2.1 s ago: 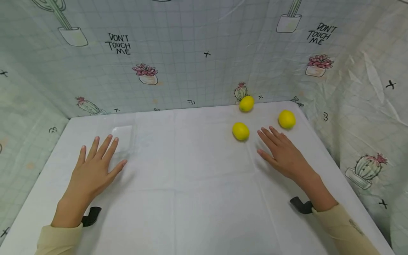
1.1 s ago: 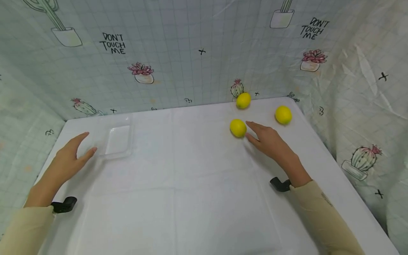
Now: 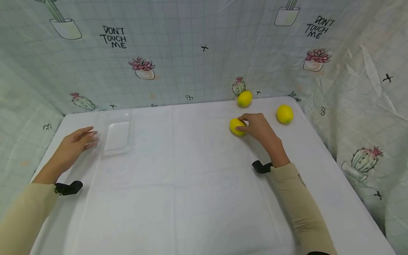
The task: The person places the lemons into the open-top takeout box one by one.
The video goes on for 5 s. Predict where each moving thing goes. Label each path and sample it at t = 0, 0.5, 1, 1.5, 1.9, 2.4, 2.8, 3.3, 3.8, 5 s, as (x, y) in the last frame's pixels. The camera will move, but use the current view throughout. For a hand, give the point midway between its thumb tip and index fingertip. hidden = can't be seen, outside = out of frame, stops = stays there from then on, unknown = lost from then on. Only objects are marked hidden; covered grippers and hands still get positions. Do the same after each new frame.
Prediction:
yellow lemon: (238, 127) (237, 127) (237, 127) (237, 127) (236, 127) (230, 123) (223, 121) (211, 119) (196, 118) (163, 113)
right hand: (236, 124) (236, 124) (235, 124) (236, 124) (234, 125) (228, 122) (220, 119) (209, 117) (193, 116) (159, 112)

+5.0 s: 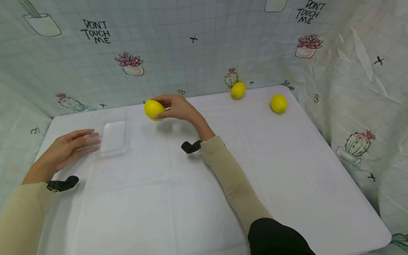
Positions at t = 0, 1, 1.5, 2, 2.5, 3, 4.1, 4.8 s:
yellow lemon: (154, 110) (115, 113) (111, 112) (108, 119) (108, 122) (107, 127) (112, 133) (112, 133)
right hand: (150, 109) (109, 111) (106, 113) (103, 115) (102, 117) (103, 116) (201, 109) (265, 101)

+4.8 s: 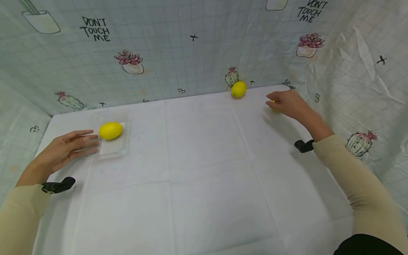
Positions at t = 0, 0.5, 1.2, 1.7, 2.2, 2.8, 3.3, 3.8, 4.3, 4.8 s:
yellow lemon: (277, 105) (277, 105) (279, 103) (279, 103) (278, 105) (272, 104) (261, 103) (251, 102) (248, 105) (243, 107)
right hand: (266, 101) (282, 99) (280, 96) (278, 100) (276, 102) (268, 101) (257, 101) (248, 101) (244, 104) (240, 107)

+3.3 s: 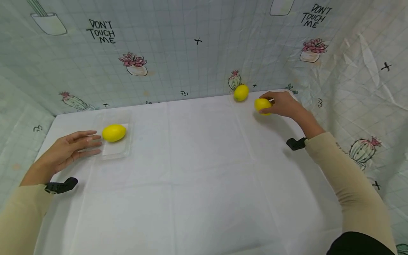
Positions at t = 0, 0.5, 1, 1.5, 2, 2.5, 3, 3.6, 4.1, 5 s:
yellow lemon: (264, 106) (254, 105) (251, 108) (246, 111) (244, 113) (236, 116) (224, 118) (208, 120) (192, 122) (174, 123)
right hand: (260, 105) (251, 105) (247, 108) (243, 110) (241, 114) (233, 117) (221, 119) (203, 121) (188, 123) (169, 123)

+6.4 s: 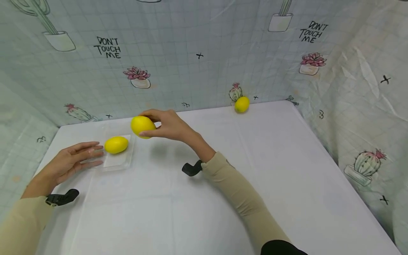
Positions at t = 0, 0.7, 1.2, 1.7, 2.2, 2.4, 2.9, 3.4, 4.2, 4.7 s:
yellow lemon: (143, 127) (123, 129) (104, 132) (108, 140) (104, 145) (112, 156) stops
yellow lemon: (242, 105) (242, 105) (242, 105) (242, 105) (242, 105) (242, 105) (242, 105) (242, 105) (239, 104) (232, 105)
right hand: (137, 126) (116, 128) (96, 133) (100, 142) (100, 147) (100, 148) (125, 133) (199, 112) (244, 98) (228, 101)

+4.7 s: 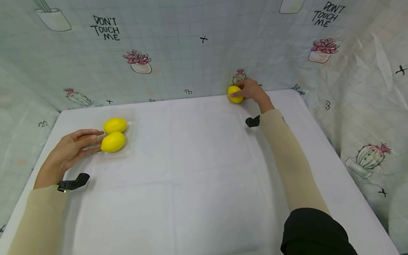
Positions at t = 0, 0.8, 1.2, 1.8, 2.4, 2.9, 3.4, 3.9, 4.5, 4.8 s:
yellow lemon: (236, 94) (235, 99) (234, 102) (236, 104) (231, 104) (225, 106) (222, 107) (216, 106) (204, 109) (198, 111)
right hand: (232, 90) (230, 97) (230, 102) (231, 103) (225, 104) (219, 106) (215, 106) (209, 107) (197, 109) (191, 111)

